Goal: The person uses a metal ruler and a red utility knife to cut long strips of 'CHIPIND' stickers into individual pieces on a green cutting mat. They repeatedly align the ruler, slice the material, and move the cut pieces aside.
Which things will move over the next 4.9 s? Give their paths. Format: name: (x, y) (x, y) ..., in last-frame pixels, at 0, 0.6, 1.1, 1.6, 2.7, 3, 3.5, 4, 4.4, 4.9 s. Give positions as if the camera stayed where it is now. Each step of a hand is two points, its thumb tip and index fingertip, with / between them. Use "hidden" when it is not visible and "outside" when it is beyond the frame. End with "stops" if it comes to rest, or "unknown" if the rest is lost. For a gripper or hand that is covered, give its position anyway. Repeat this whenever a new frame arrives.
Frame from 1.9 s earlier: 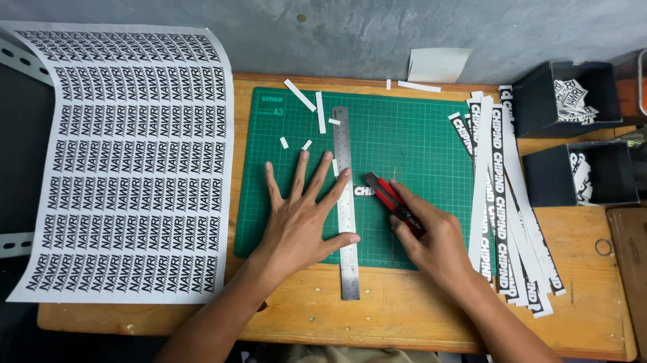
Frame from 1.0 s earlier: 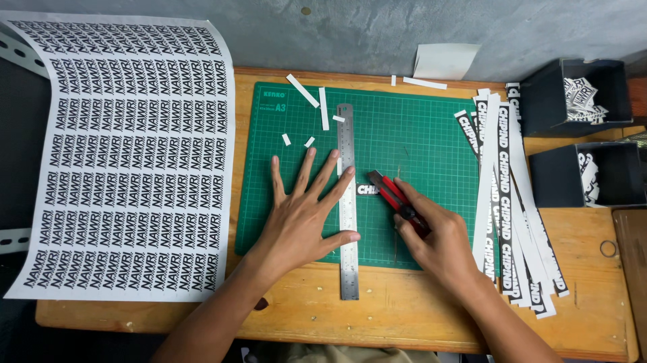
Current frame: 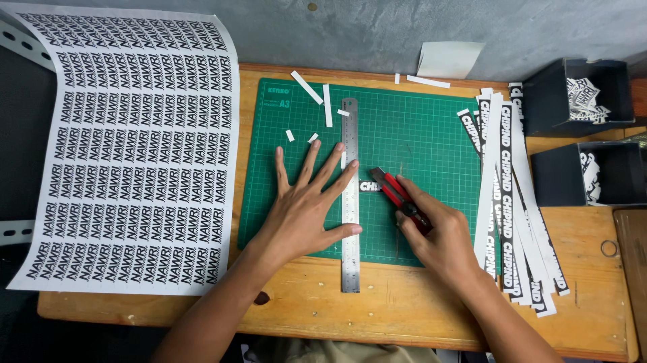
red utility knife: (400, 200) (430, 180) (405, 197) (404, 198) (422, 185) (380, 205) (370, 203) (450, 225) (447, 275) (444, 271)
single CHIPIND sticker: (376, 187) (376, 187) (376, 187) (376, 187) (376, 187) (376, 187) (376, 187) (376, 187) (376, 187) (395, 324)
left hand: (363, 231)/(357, 163) (363, 236)/(354, 171) (362, 232)/(356, 168) (362, 229)/(356, 166) (359, 235)/(352, 181) (358, 234)/(351, 182) (354, 232)/(350, 190) (362, 233)/(362, 188) (387, 295)/(401, 222) (403, 318)/(420, 236)
right hand: (402, 216)/(402, 180) (424, 204)/(432, 166) (405, 215)/(405, 181) (407, 215)/(405, 181) (416, 205)/(424, 168) (383, 224)/(381, 188) (375, 230)/(371, 190) (446, 246)/(445, 207) (481, 295)/(438, 267) (468, 289)/(435, 264)

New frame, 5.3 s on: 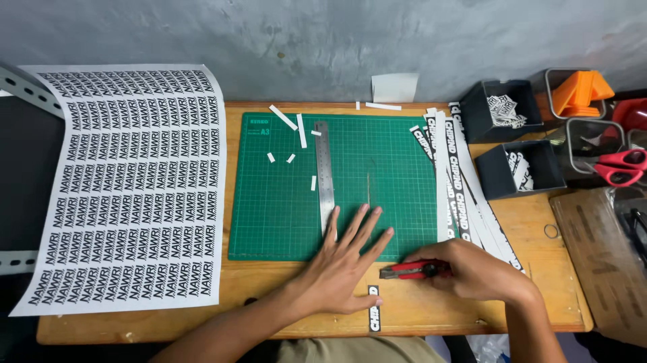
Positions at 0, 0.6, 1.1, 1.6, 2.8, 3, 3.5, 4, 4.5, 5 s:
red utility knife: (417, 270) (414, 281) (417, 289) (427, 281) (422, 256) (393, 282) (402, 260) (541, 213) (592, 195) (407, 225)
single CHIPIND sticker: (374, 309) (374, 300) (372, 300) (370, 301) (340, 285) (340, 288) (360, 261) (520, 176) hidden hidden
left hand: (383, 303)/(394, 229) (381, 293)/(389, 228) (386, 297)/(390, 228) (378, 292)/(383, 221) (372, 269)/(377, 192) (345, 290)/(360, 207) (369, 266)/(368, 186) (517, 189)/(503, 157) (529, 163)/(521, 162) (346, 203)/(349, 192)
right hand: (436, 281)/(403, 264) (427, 300)/(403, 281) (426, 308)/(399, 287) (440, 296)/(415, 276) (432, 275)/(412, 248) (401, 305)/(378, 279) (408, 276)/(388, 252) (537, 229)/(533, 197) (588, 212)/(599, 181) (431, 232)/(407, 219)

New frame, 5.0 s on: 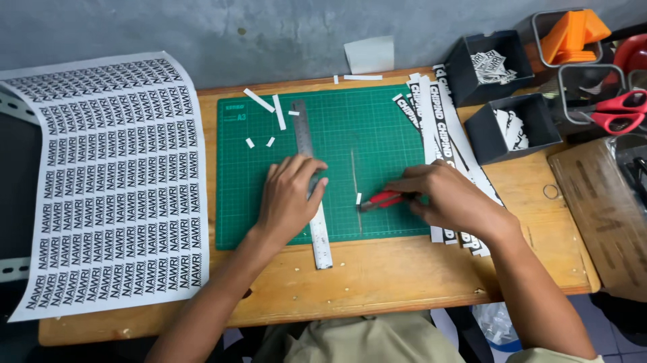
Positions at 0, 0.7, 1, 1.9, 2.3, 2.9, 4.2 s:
red utility knife: (387, 199) (343, 147) (317, 161) (335, 137) (342, 135) (292, 149) (327, 114)
small white paper scrap: (295, 164) (295, 164) (297, 166) (306, 86) stops
small white paper scrap: (359, 199) (352, 83) stops
small white paper scrap: hidden hidden hidden (313, 180) (320, 122) (331, 87) (331, 87)
left hand: (324, 183)/(325, 171) (324, 195)/(317, 177) (325, 203)/(326, 181) (370, 237)/(368, 194) (366, 231)/(363, 191) (344, 211)/(347, 180) (340, 207)/(341, 173)
right hand: (412, 203)/(387, 192) (358, 165)/(347, 142) (337, 166)/(316, 151) (357, 150)/(337, 132) (364, 147)/(342, 136) (320, 150)/(295, 138) (349, 129)/(335, 107)

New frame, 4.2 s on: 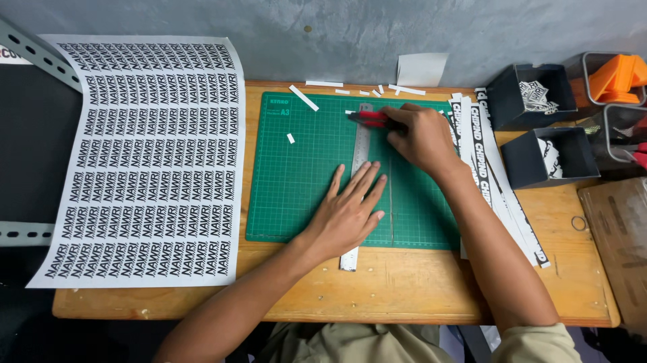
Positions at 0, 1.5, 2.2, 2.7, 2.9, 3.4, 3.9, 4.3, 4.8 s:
red utility knife: (374, 119) (453, 198) (409, 190) (376, 178) (375, 177) (367, 174) (373, 172) (375, 171) (379, 168)
long CHIPIND sticker strip: (462, 182) (470, 188) (421, 171) (387, 170) (386, 167) stops
left hand: (381, 212)/(386, 179) (413, 227)/(423, 195) (376, 201)/(386, 171) (365, 197)/(374, 169) (367, 199)/(376, 177) (367, 199)/(378, 175) (369, 199)/(377, 183) (368, 201)/(382, 182) (368, 202)/(385, 177)
right hand: (394, 136)/(383, 114) (467, 215)/(471, 185) (424, 202)/(419, 174) (389, 192)/(386, 164) (390, 190)/(389, 159) (389, 188)/(388, 149) (387, 188)/(390, 143) (391, 189)/(394, 141) (393, 186)/(397, 130)

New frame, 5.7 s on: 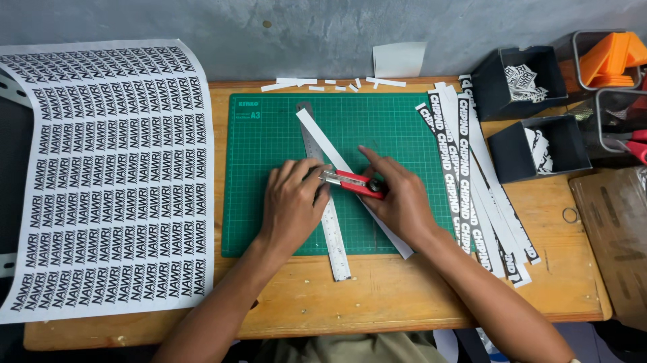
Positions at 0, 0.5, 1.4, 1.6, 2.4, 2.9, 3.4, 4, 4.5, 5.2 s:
red utility knife: (354, 183) (362, 175) (357, 171) (353, 172) (411, 171) (402, 182) (400, 167) (394, 159) (378, 166) (352, 199)
long CHIPIND sticker strip: (353, 182) (372, 182) (375, 178) (376, 178) (373, 179) (363, 182) (356, 177) (322, 168) (321, 174) (316, 141)
left hand: (325, 187)/(329, 173) (333, 195)/(338, 182) (363, 239)/(367, 229) (366, 239)/(367, 229) (365, 215)/(369, 188) (354, 203)/(354, 191) (360, 201)/(361, 169) (335, 191)/(320, 152) (304, 186)/(303, 148) (307, 195)/(307, 160)
right hand: (362, 198)/(360, 148) (372, 191)/(380, 134) (375, 189)/(387, 121) (369, 191)/(387, 122) (412, 176)/(415, 162) (399, 190)/(404, 177) (399, 175)/(405, 163) (395, 180)/(402, 158) (382, 181)/(381, 159) (355, 211)/(358, 194)

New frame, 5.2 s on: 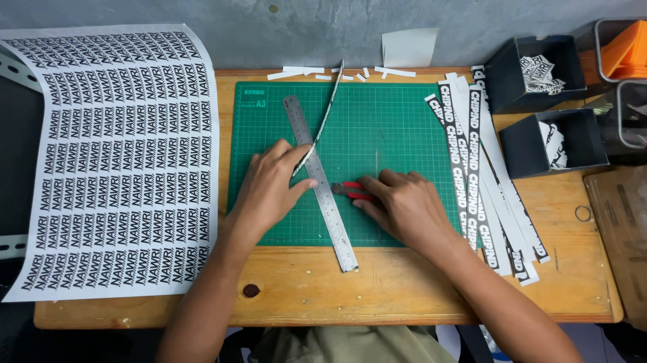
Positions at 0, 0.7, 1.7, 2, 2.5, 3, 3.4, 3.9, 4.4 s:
metal ruler: (319, 184) (325, 190) (387, 170) (413, 142) (401, 128) (392, 142) (355, 167) (373, 163) (382, 164)
red utility knife: (356, 191) (353, 204) (427, 166) (467, 166) (444, 166) (441, 185) (377, 192) (394, 181) (399, 180)
long CHIPIND sticker strip: (321, 131) (337, 147) (291, 113) (321, 148) (312, 168) (309, 164) (312, 163) (316, 163) (319, 155)
left hand: (311, 186)/(312, 150) (332, 204)/(335, 164) (275, 139)/(283, 128) (300, 158)/(299, 165) (307, 171)/(308, 164) (301, 159)/(303, 159) (301, 166)/(304, 157) (362, 197)/(360, 153) (366, 191)/(362, 152)
right hand: (358, 202)/(363, 186) (341, 218)/(362, 200) (415, 190)/(414, 186) (445, 192)/(460, 186) (421, 189)/(431, 179) (413, 210)/(433, 200) (373, 211)/(376, 198) (392, 201)/(394, 189) (398, 200)/(399, 193)

